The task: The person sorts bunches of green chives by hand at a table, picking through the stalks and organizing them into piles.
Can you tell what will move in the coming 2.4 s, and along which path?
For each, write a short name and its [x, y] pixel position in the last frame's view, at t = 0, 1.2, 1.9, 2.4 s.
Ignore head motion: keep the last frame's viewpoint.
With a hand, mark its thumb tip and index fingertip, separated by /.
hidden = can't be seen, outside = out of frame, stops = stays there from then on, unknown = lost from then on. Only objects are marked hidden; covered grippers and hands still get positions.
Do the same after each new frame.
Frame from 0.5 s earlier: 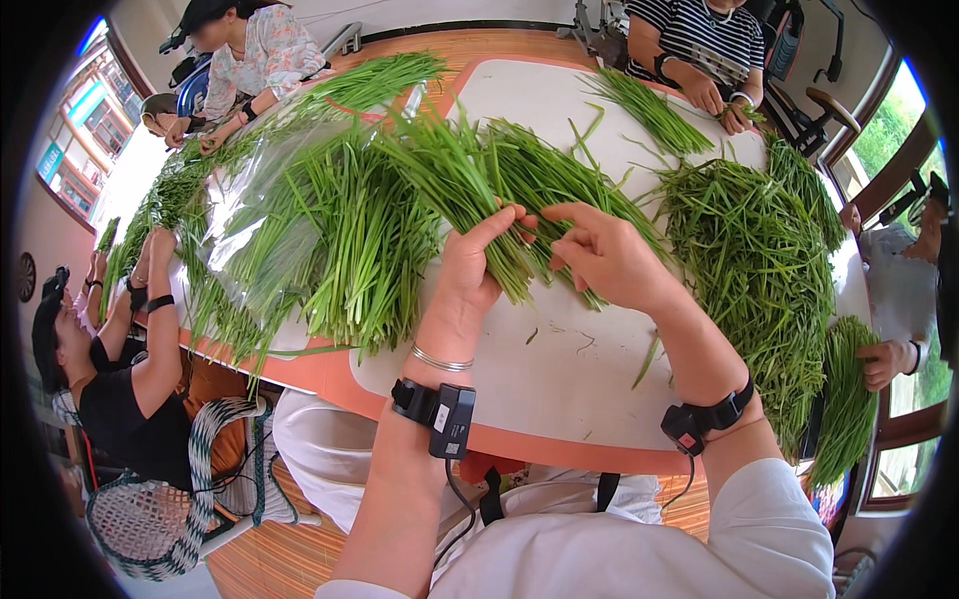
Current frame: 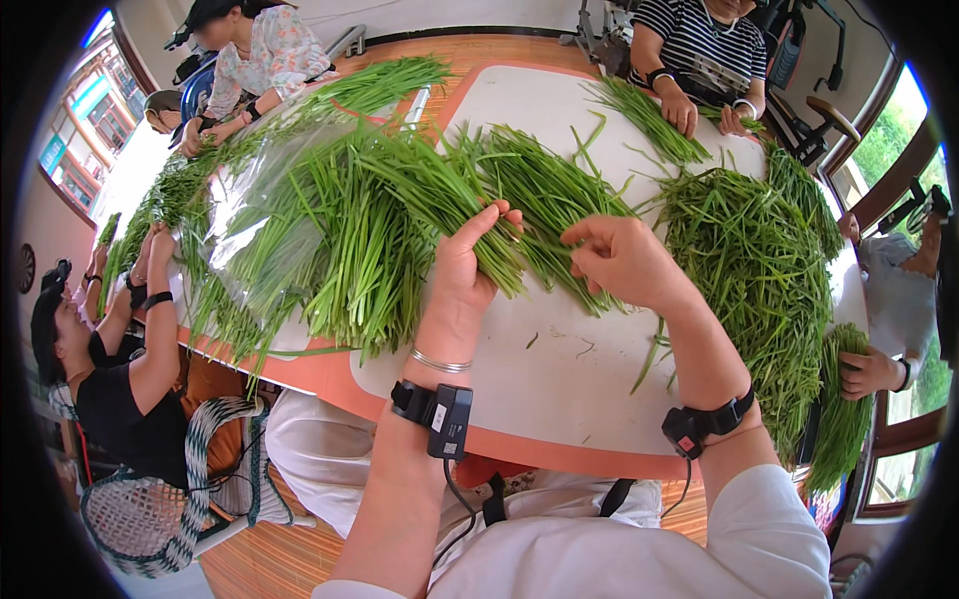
bunch of green chives: [445, 202] [490, 197] [473, 201] [469, 196]
single chive leaf: [551, 243] [603, 180] [603, 188] hidden
left hand: [490, 210]/[495, 205] [511, 271]/[518, 249] [510, 231]/[516, 198] [519, 228]/[515, 207]
right hand: [584, 246]/[573, 240] [609, 201]/[608, 193] [630, 188]/[609, 172] [553, 279]/[537, 277]

